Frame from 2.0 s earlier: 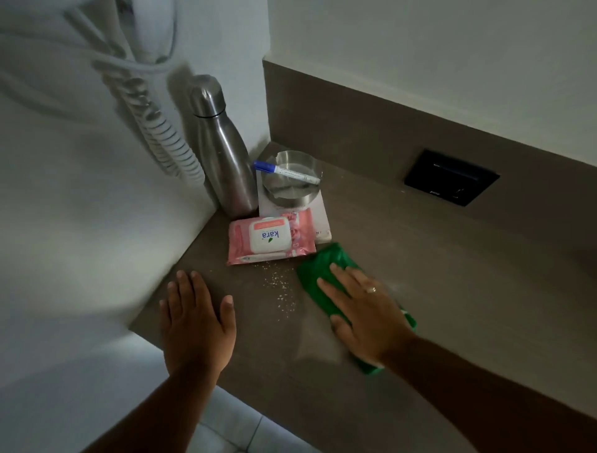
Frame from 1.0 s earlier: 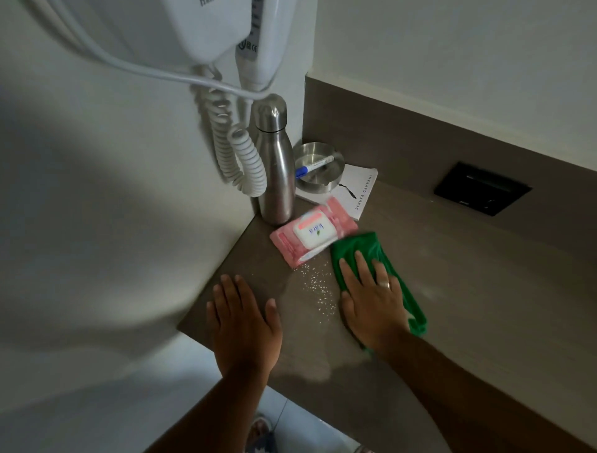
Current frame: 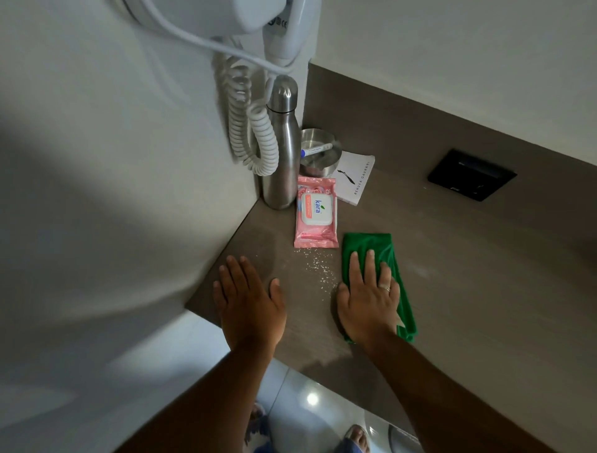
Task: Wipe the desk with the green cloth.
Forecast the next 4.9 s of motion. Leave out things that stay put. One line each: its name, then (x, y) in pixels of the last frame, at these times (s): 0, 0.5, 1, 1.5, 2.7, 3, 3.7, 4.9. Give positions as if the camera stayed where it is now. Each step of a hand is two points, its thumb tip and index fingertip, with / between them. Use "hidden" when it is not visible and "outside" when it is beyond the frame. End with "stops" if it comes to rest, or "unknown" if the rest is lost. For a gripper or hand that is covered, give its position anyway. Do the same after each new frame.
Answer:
green cloth: (376, 286) (373, 292) (373, 292) (373, 292) (327, 284) (335, 288) (260, 293) (255, 283)
pink pack of wet wipes: (316, 212) (316, 211) (364, 188) (352, 180) stops
left hand: (271, 284)/(239, 267) (272, 282)/(240, 265) (271, 283)/(240, 265) (272, 282)/(240, 264) (341, 286)/(334, 247) (346, 291)/(341, 253) (275, 298)/(258, 256) (273, 280)/(245, 258)
right hand: (343, 280)/(357, 253) (333, 208)/(343, 211) (384, 185)/(384, 192) (393, 204)/(392, 212) (419, 267)/(426, 244) stops

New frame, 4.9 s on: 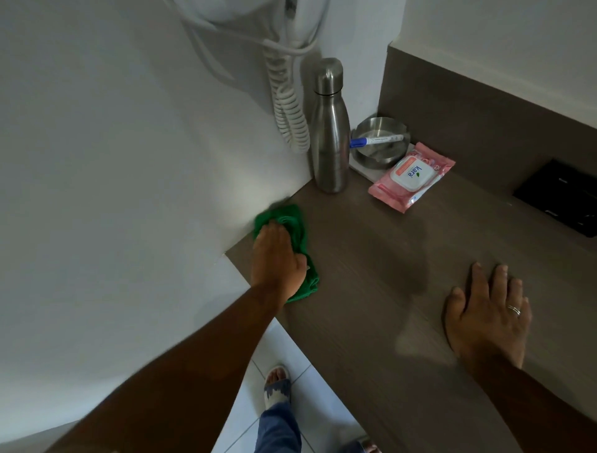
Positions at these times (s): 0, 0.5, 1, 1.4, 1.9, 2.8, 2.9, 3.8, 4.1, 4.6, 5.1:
green cloth: (286, 252) (290, 246) (376, 343) (319, 300) (408, 269) (507, 325) (410, 331) (351, 265) (498, 422) (360, 310) (391, 359)
left hand: (299, 253)/(282, 227) (297, 253)/(279, 220) (391, 373)/(404, 320) (340, 327)/(338, 282) (431, 283)/(423, 235) (310, 237)/(304, 204) (309, 237)/(304, 204) (308, 236)/(304, 204) (307, 237)/(302, 205) (308, 237)/(304, 205) (350, 171)/(320, 151)
right hand: (461, 290)/(483, 269) (461, 289)/(483, 269) (464, 290)/(482, 269) (469, 290)/(483, 270) (577, 351)/(584, 321) (453, 293)/(486, 283) (373, 305)/(395, 284) (328, 242)/(348, 228) (470, 371)/(494, 358) (345, 289)/(354, 260) (354, 342)/(370, 313)

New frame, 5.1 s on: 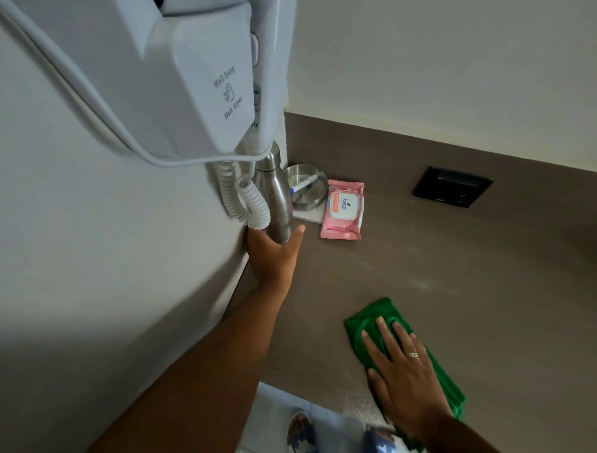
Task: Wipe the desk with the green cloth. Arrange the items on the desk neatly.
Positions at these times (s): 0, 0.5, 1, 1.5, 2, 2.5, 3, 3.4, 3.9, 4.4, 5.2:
green cloth: (403, 366) (393, 359) (292, 265) (318, 295) (313, 312) (365, 336) (451, 359) (445, 353) (482, 356) outside outside
steel water bottle: (274, 195) (279, 236) (245, 327) (248, 326) (247, 327) (275, 272) (283, 201) (284, 207) stops
left hand: (302, 225)/(263, 215) (310, 264)/(266, 256) (290, 348)/(255, 335) (286, 346)/(250, 327) (288, 346)/(253, 328) (306, 296)/(272, 276) (306, 239)/(275, 230) (388, 302)/(370, 284) (485, 315)/(477, 326) outside outside
right hand: (373, 372)/(370, 337) (370, 373)/(365, 338) (275, 269)/(275, 230) (293, 288)/(298, 252) (290, 333)/(273, 311) (348, 358)/(336, 323) (426, 360)/(419, 318) (487, 381)/(489, 411) (574, 401)/(556, 389) outside outside

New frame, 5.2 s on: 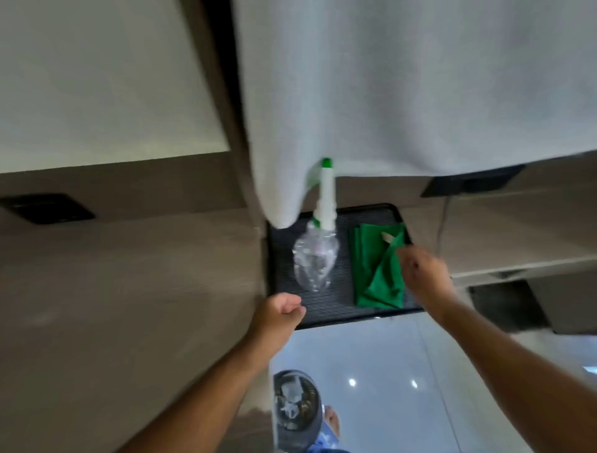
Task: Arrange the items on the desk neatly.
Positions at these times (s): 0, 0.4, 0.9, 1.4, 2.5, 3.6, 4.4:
steel water bottle: outside outside outside outside (98, 210) (209, 190) hidden
round steel ashtray: outside outside outside outside (13, 244) (195, 228) (201, 228)
white marker with blue cap: outside outside outside outside outside (187, 228) (185, 228)
left hand: (301, 310)/(301, 302) outside outside outside outside (181, 278)/(181, 269) outside
right hand: (404, 262)/(397, 261) (138, 332)/(114, 324) outside outside (71, 178)/(100, 152) (213, 158)/(204, 131) outside

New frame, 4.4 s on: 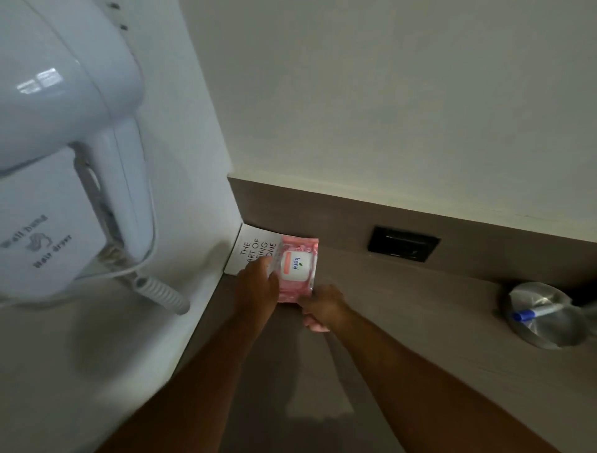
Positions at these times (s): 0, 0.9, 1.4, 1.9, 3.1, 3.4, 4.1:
pink pack of wet wipes: (297, 268) (402, 279) (396, 275) stops
white marker with blue cap: (539, 312) (539, 312) (539, 312) hidden hidden (423, 303) (257, 261)
white paperback book: (258, 252) (258, 252) (258, 252) (267, 256) (260, 271) (253, 267) (252, 268)
left hand: (274, 269)/(267, 256) (366, 256)/(365, 263) (378, 282)/(373, 271) (310, 272)/(291, 250) (239, 312)/(258, 289) (237, 299)/(243, 278) (255, 305)/(238, 281)
right hand: (296, 303)/(302, 308) (438, 269)/(436, 280) (421, 294)/(421, 277) (509, 296)/(551, 296) (507, 301)/(526, 297) (419, 300)/(421, 304) (249, 261)/(259, 261)

